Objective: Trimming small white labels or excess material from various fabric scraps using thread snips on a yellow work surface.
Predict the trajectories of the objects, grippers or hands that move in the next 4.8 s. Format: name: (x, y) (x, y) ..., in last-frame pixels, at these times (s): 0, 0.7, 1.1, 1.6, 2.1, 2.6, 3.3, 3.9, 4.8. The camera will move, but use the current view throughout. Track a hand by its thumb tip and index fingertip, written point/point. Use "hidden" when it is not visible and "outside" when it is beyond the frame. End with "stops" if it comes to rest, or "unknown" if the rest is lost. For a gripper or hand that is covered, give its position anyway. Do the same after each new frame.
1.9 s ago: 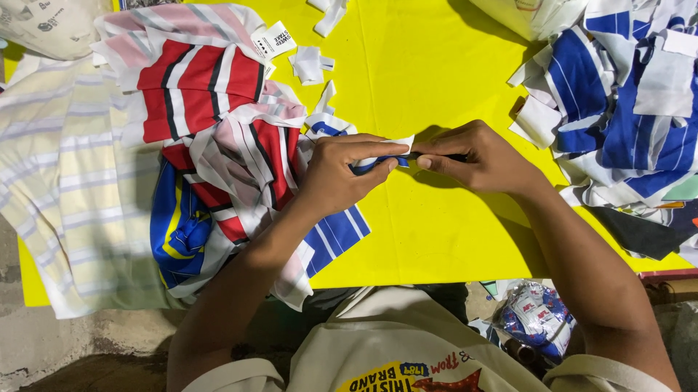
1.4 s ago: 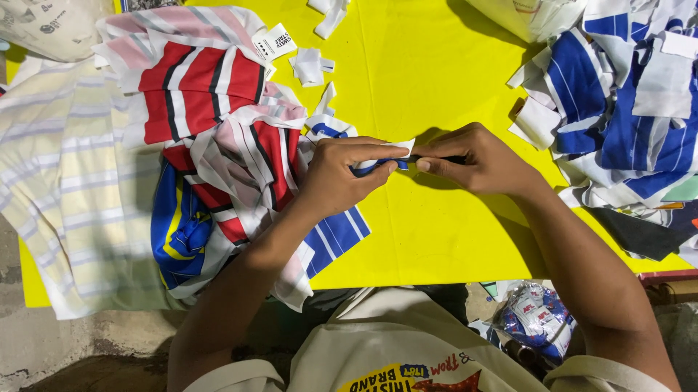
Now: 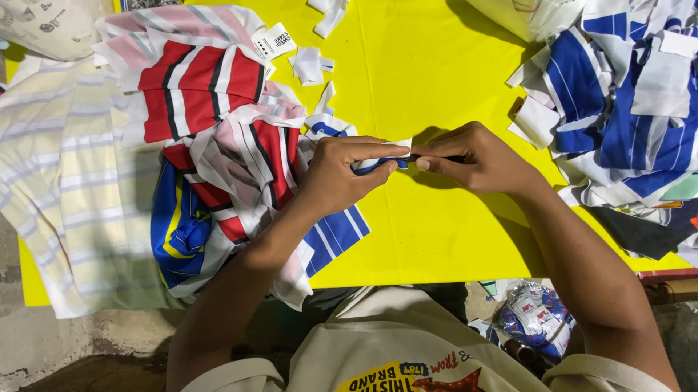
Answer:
left hand: (395, 163)/(408, 146) (395, 162)/(408, 145) (397, 164)/(411, 146) (396, 165)/(411, 147) (397, 166)/(411, 149) (398, 166)/(412, 148) (399, 166)/(411, 148) (384, 151)/(403, 130) (395, 160)/(399, 149)
right hand: (417, 160)/(395, 152) (416, 159)/(395, 151) (415, 161)/(394, 153) (416, 161)/(394, 153) (417, 162)/(396, 154) (416, 161)/(394, 155) (416, 162)/(394, 154) (435, 157)/(414, 144) (413, 158)/(410, 152)

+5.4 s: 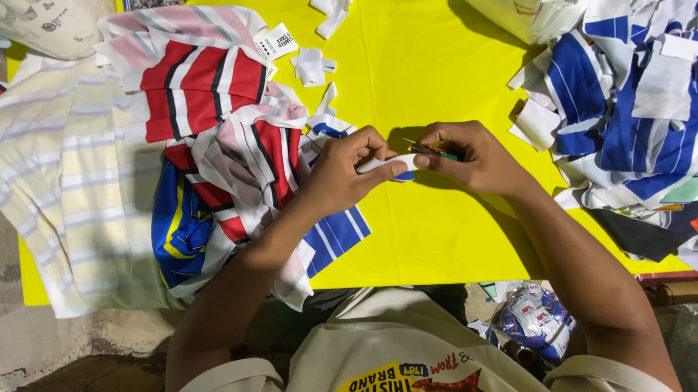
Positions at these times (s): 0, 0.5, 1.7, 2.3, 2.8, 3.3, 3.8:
left hand: (397, 167)/(381, 165) (391, 159)/(414, 162) (397, 171)/(406, 167) (402, 172)/(409, 166) (404, 171)/(409, 165) stops

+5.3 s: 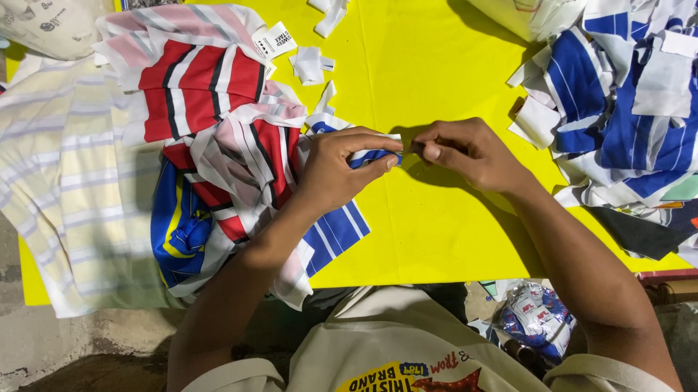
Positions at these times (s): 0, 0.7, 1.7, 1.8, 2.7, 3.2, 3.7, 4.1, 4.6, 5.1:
right hand: (425, 146)/(407, 149) (423, 149)/(406, 152) (413, 148)/(391, 140) (414, 148)/(392, 140) (414, 150)/(393, 143) stops

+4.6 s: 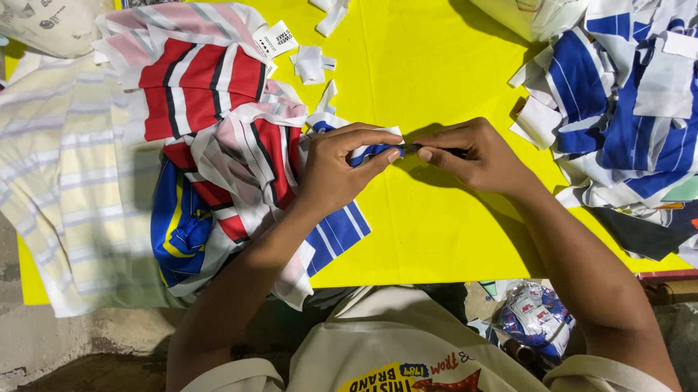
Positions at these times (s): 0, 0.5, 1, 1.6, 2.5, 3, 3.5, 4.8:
right hand: (417, 150)/(396, 141) (417, 150)/(397, 143) (417, 153)/(400, 146) (420, 157)/(403, 150) stops

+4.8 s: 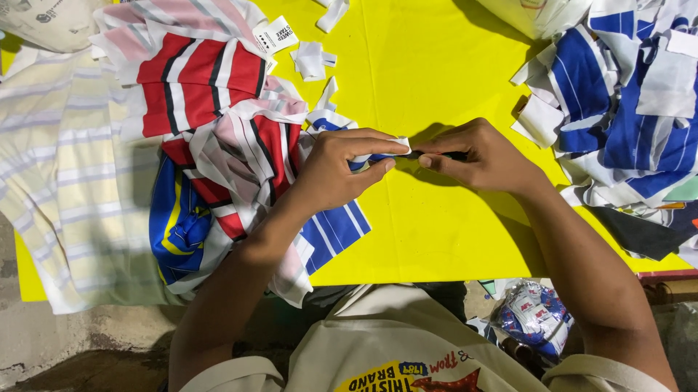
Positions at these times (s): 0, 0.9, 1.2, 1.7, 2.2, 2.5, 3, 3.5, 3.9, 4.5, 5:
left hand: (392, 162)/(405, 147) (395, 163)/(408, 146) (395, 163)/(408, 146) (397, 162)/(409, 146) (396, 162)/(409, 146) (396, 164)/(410, 147) (397, 164)/(410, 147) (398, 165)/(413, 143) (385, 162)/(393, 115) (391, 160)/(394, 144) (389, 162)/(394, 145)

